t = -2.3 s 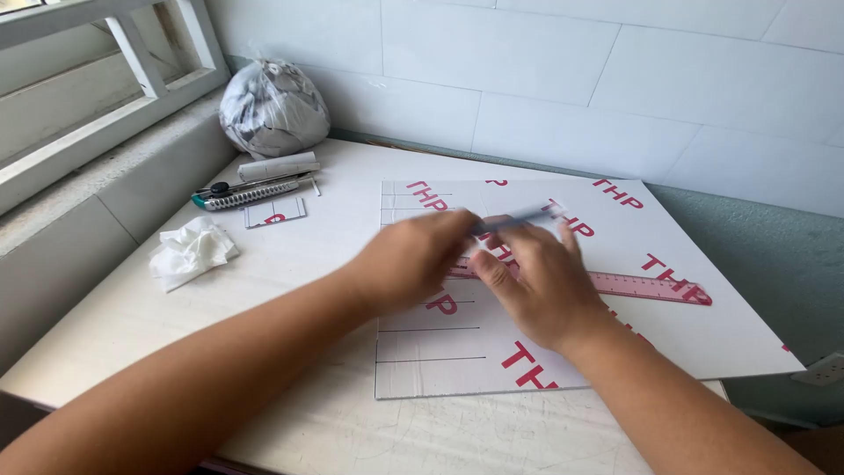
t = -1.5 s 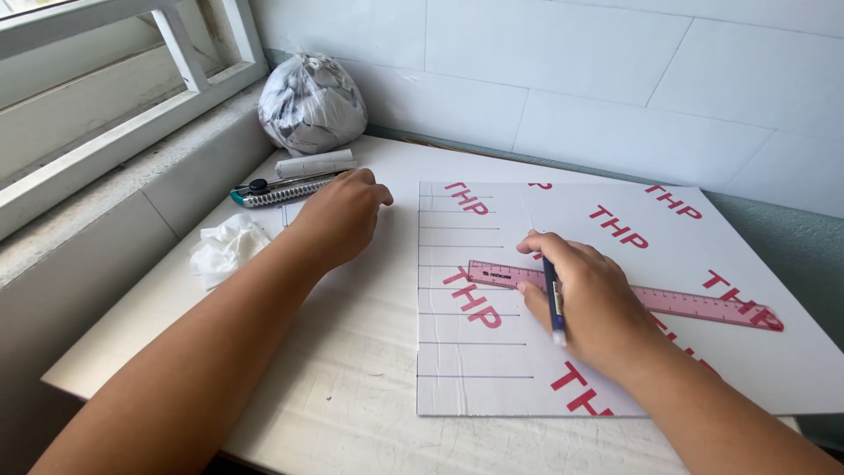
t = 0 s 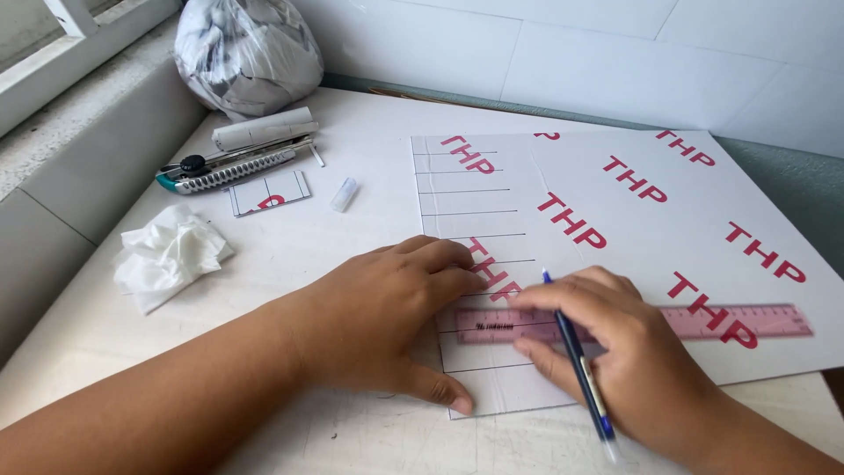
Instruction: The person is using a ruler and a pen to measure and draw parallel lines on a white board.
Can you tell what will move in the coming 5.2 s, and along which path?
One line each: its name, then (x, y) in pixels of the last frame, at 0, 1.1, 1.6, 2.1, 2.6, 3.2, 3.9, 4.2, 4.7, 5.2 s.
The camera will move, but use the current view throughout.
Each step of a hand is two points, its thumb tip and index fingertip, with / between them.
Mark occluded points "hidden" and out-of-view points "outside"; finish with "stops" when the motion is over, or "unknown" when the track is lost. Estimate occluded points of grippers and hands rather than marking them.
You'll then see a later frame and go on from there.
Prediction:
pink transparent ruler: (640, 323) (596, 380) (593, 390) (598, 386) (611, 374) (602, 381) (601, 380) (597, 382) (600, 378) (613, 378)
blue pen: (579, 363) (670, 376) (675, 377) (671, 377) (647, 388) (647, 400) (651, 387) stops
left hand: (468, 415)/(485, 283) (448, 422)/(432, 371) (459, 438)/(432, 366) (455, 429)/(431, 371) (458, 401)/(437, 336) (433, 362)/(421, 411) (486, 386)/(491, 377) (486, 391)/(490, 378) (485, 378)/(489, 376) (486, 387)/(488, 378)
right hand: (518, 348)/(516, 305) (614, 402)/(605, 339) (624, 415)/(610, 349) (624, 418)/(605, 353) (596, 400)/(588, 346) (593, 409)/(586, 349) (591, 386)/(592, 339) (598, 400)/(594, 344) (590, 398)/(590, 346) (596, 399)/(589, 350)

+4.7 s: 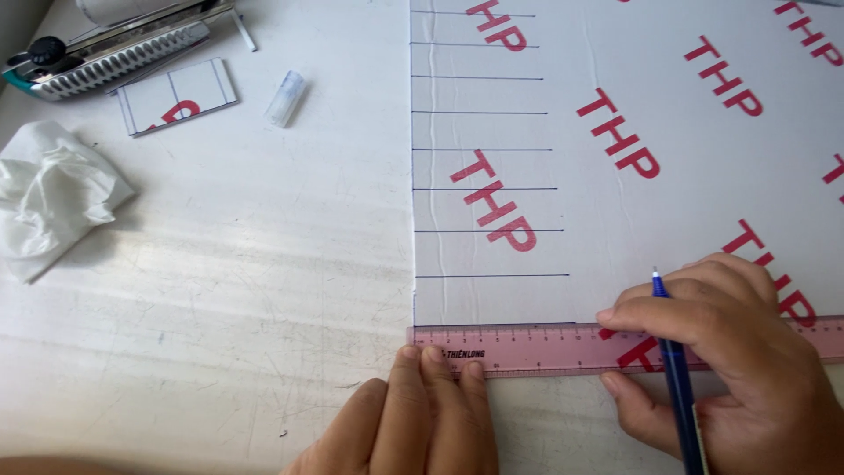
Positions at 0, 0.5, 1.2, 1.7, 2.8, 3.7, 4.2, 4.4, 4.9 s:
pink transparent ruler: (613, 347) (633, 345) (618, 348) (619, 350) (638, 342) (616, 333) (604, 330) stops
blue pen: (678, 380) (676, 375) (679, 373) (681, 379) (676, 377) (742, 291) (678, 326) (669, 332) (666, 334)
left hand: (469, 367)/(475, 367) (471, 373)/(474, 363) (461, 378)/(463, 363) (467, 380)/(467, 367) (486, 346)/(496, 333) (508, 324)/(543, 324) (513, 328)/(527, 329) (518, 328)/(528, 329) (522, 325)/(531, 328)
right hand: (598, 373)/(610, 319) (605, 375)/(609, 325) (599, 372)/(608, 319) (595, 373)/(610, 315) (596, 364)/(610, 304) (604, 264)/(577, 222) (596, 350)/(581, 307) (592, 384)/(568, 307) (589, 373)/(571, 308)

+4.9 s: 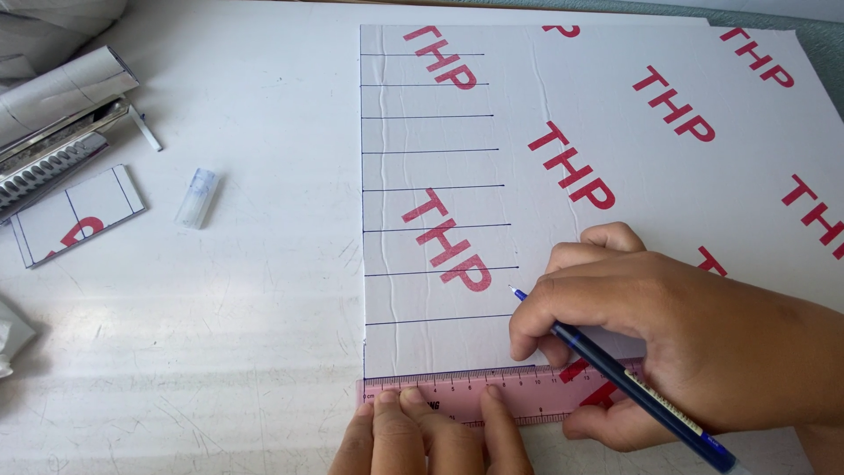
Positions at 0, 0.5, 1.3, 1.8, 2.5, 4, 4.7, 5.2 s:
pink transparent ruler: (567, 391) (559, 391) (558, 381) (566, 392) (563, 402) (538, 403) (528, 408) (527, 407)
blue pen: (626, 383) (622, 379) (610, 365) (618, 380) (679, 361) (551, 285) (543, 290) (543, 288)
left hand: (484, 390)/(491, 397) (486, 390)/(486, 400) (483, 402)/(496, 387) (490, 400)/(483, 408) (481, 398)/(481, 398) (479, 389)/(458, 403) (477, 387)/(468, 397) (480, 387)/(471, 397)
right hand: (560, 435)/(528, 368) (559, 433)/(524, 368) (560, 422)/(522, 374) (557, 423)/(519, 384) (565, 415)/(529, 365) (464, 335)/(485, 346) stops

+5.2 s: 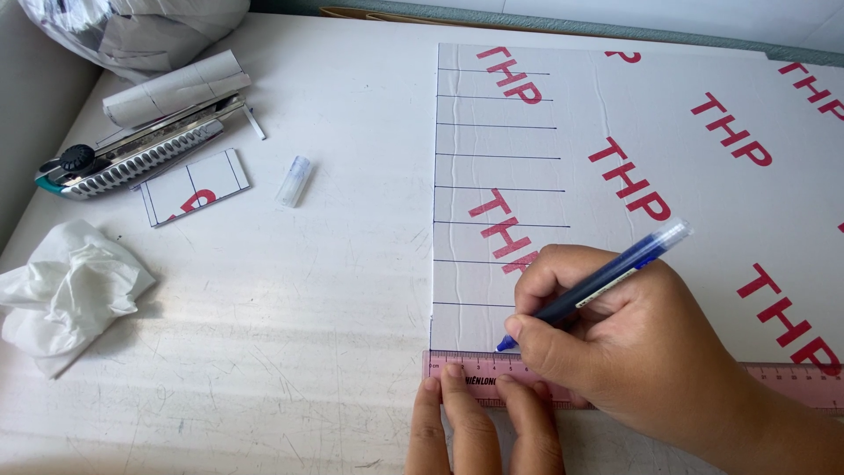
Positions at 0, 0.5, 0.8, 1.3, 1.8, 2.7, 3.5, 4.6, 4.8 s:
pink transparent ruler: (574, 393) (574, 395) (573, 395) (572, 395) (573, 394) (628, 384) (665, 415) (525, 369) (549, 377)
blue pen: (595, 285) (593, 287) (595, 286) (594, 285) (596, 285) (646, 293) (606, 306) stops
left hand: (527, 372)/(519, 379) (529, 376)/(513, 382) (530, 372)/(516, 380) (528, 369)/(515, 379) (529, 371)/(515, 382) (544, 378)/(511, 386) (456, 401)/(461, 429) (452, 343)/(431, 366) (458, 357)/(448, 355)
right hand: (511, 324)/(534, 338) (510, 326)/(534, 340) (511, 325)/(534, 340) (511, 325)/(538, 341) (513, 324)/(533, 339) (561, 258)/(539, 243) (542, 366)/(523, 285) (538, 366)/(516, 268) (538, 369)/(515, 271)

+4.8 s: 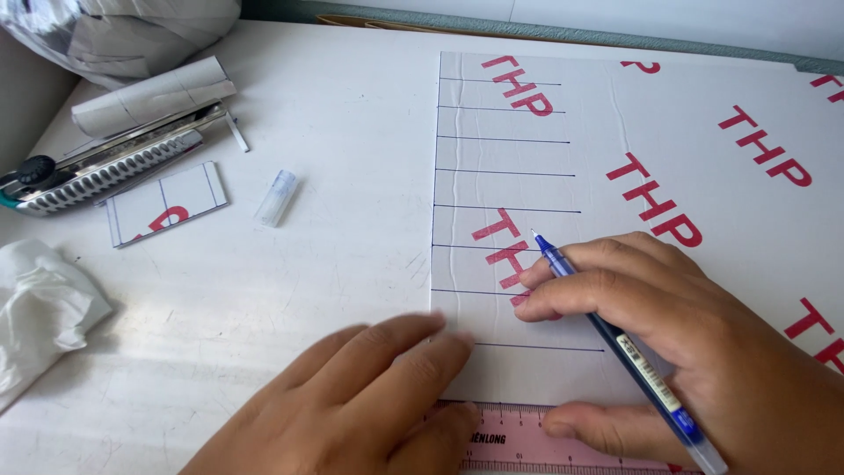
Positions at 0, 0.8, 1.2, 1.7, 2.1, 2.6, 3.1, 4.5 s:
pink transparent ruler: (567, 446) outside outside outside outside outside outside (622, 473)
blue pen: (628, 351) (650, 473) outside outside (671, 459) (663, 446) (665, 440) (664, 463)
large white board with red THP print: (686, 244) (693, 277) stops
left hand: (457, 418)/(445, 414) outside outside outside outside outside outside/(404, 464) outside
right hand: (551, 429)/(524, 313) outside/(528, 429) outside outside/(592, 467) outside/(593, 458) outside/(589, 453) outside/(586, 452) outside/(592, 463)

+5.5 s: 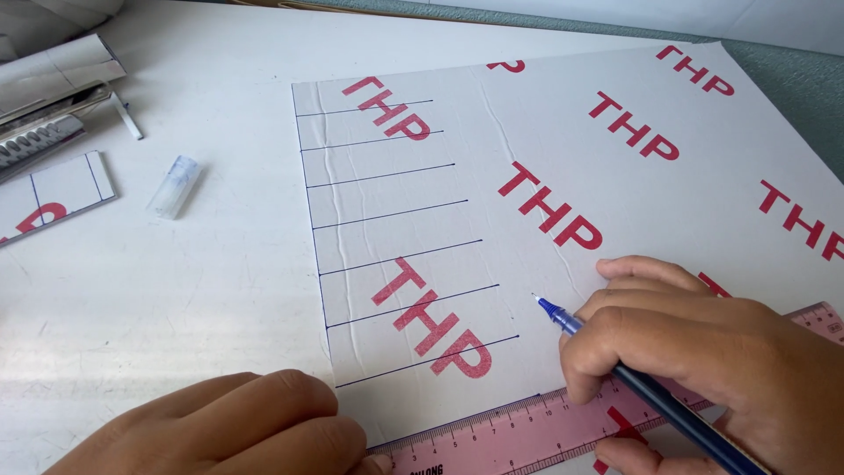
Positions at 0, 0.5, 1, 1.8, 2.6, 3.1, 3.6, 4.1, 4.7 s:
pink transparent ruler: (600, 413) (599, 417) (578, 430) (551, 454) (554, 463) (556, 468) (555, 466) (561, 463) (552, 444)
blue pen: (659, 397) (654, 394) (640, 399) (594, 437) (610, 451) (625, 456) (622, 463) (625, 462) (609, 423)
left hand: (382, 474)/outside outside (382, 466)/outside outside outside outside outside outside outside/(383, 399)
right hand: (605, 426)/(592, 405) (598, 430)/(588, 409) (573, 442)/(571, 416) (540, 452)/(513, 444) (523, 468)/(523, 447) (542, 474)/(511, 436) (536, 471)/(510, 439) (544, 459)/(513, 443) (537, 451)/(524, 433)

